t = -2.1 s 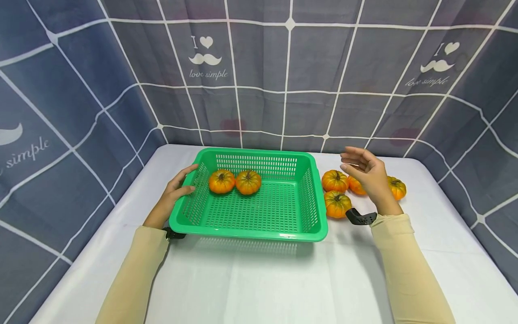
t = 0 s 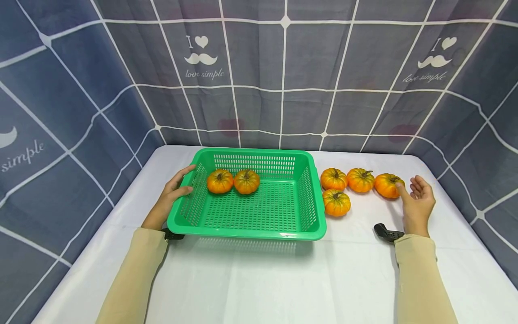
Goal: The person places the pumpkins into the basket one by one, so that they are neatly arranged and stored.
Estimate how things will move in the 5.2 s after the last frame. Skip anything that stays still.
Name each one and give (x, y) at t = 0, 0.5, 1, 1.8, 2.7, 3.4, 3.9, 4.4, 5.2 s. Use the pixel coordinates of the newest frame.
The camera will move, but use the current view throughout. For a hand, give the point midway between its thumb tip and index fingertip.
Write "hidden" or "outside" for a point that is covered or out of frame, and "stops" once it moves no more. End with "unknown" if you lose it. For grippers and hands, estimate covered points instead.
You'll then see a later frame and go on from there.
small orange pumpkin: (389, 185) (389, 185) (389, 186) (394, 182) (390, 168) (376, 163) (362, 161) (348, 165) (321, 175)
right hand: (409, 179) (403, 183) (399, 185) (403, 181) (397, 167) (383, 162) (370, 160) (354, 164) (325, 175)

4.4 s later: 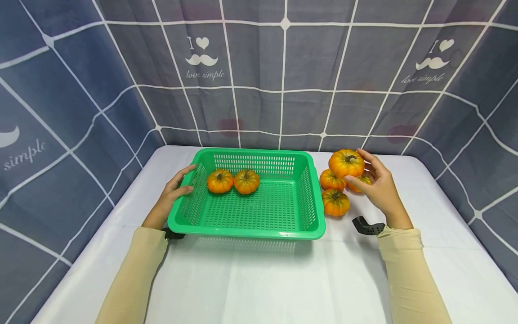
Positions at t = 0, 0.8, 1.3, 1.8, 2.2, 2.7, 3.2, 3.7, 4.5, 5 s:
small orange pumpkin: (346, 165) (320, 175) (310, 179) (296, 174) (287, 171) (283, 173) (276, 176) (275, 180) stops
right hand: (353, 164) (324, 175) (313, 177) (299, 174) (290, 170) (283, 172) (276, 174) (273, 178) (274, 181) (278, 174)

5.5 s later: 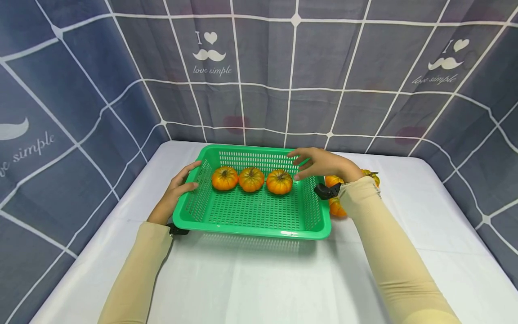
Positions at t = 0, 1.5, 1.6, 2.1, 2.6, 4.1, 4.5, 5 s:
right hand: (289, 168) (337, 158) (341, 159) (355, 162) (374, 165) (373, 182) (374, 183) (378, 180)

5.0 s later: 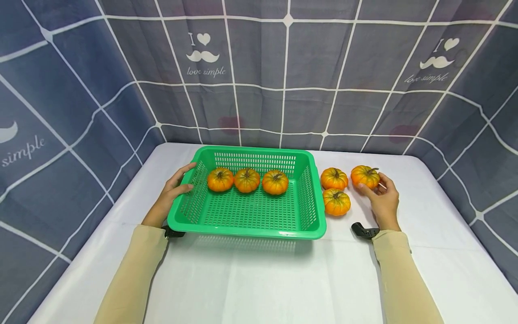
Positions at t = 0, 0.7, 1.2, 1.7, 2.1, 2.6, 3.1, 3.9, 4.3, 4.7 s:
small orange pumpkin: (365, 177) (366, 170) (365, 166) (361, 161) (354, 160) (344, 162) (334, 165) (322, 173) (314, 180) (301, 187)
right hand: (372, 179) (374, 172) (371, 167) (367, 162) (360, 161) (350, 163) (341, 167) (327, 173) (319, 180) (307, 187)

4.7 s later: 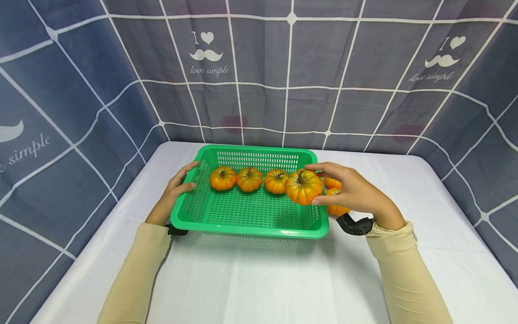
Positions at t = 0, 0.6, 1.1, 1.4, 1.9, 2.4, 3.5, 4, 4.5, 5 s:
small orange pumpkin: (303, 186) (279, 193) (262, 197) (256, 197) (247, 197) (240, 201) (217, 204) stops
right hand: (309, 186) (283, 190) (263, 195) (255, 195) (245, 195) (238, 199) (217, 200) (221, 198) (228, 195) (238, 191)

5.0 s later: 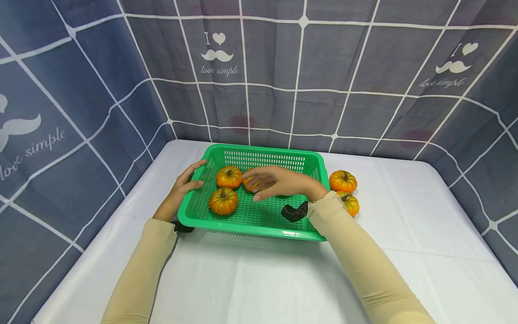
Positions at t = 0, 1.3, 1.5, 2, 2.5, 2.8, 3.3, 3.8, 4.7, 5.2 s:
right hand: (245, 191) (299, 171) (309, 171) (331, 175) (348, 184) (355, 187) (356, 193) (351, 201) stops

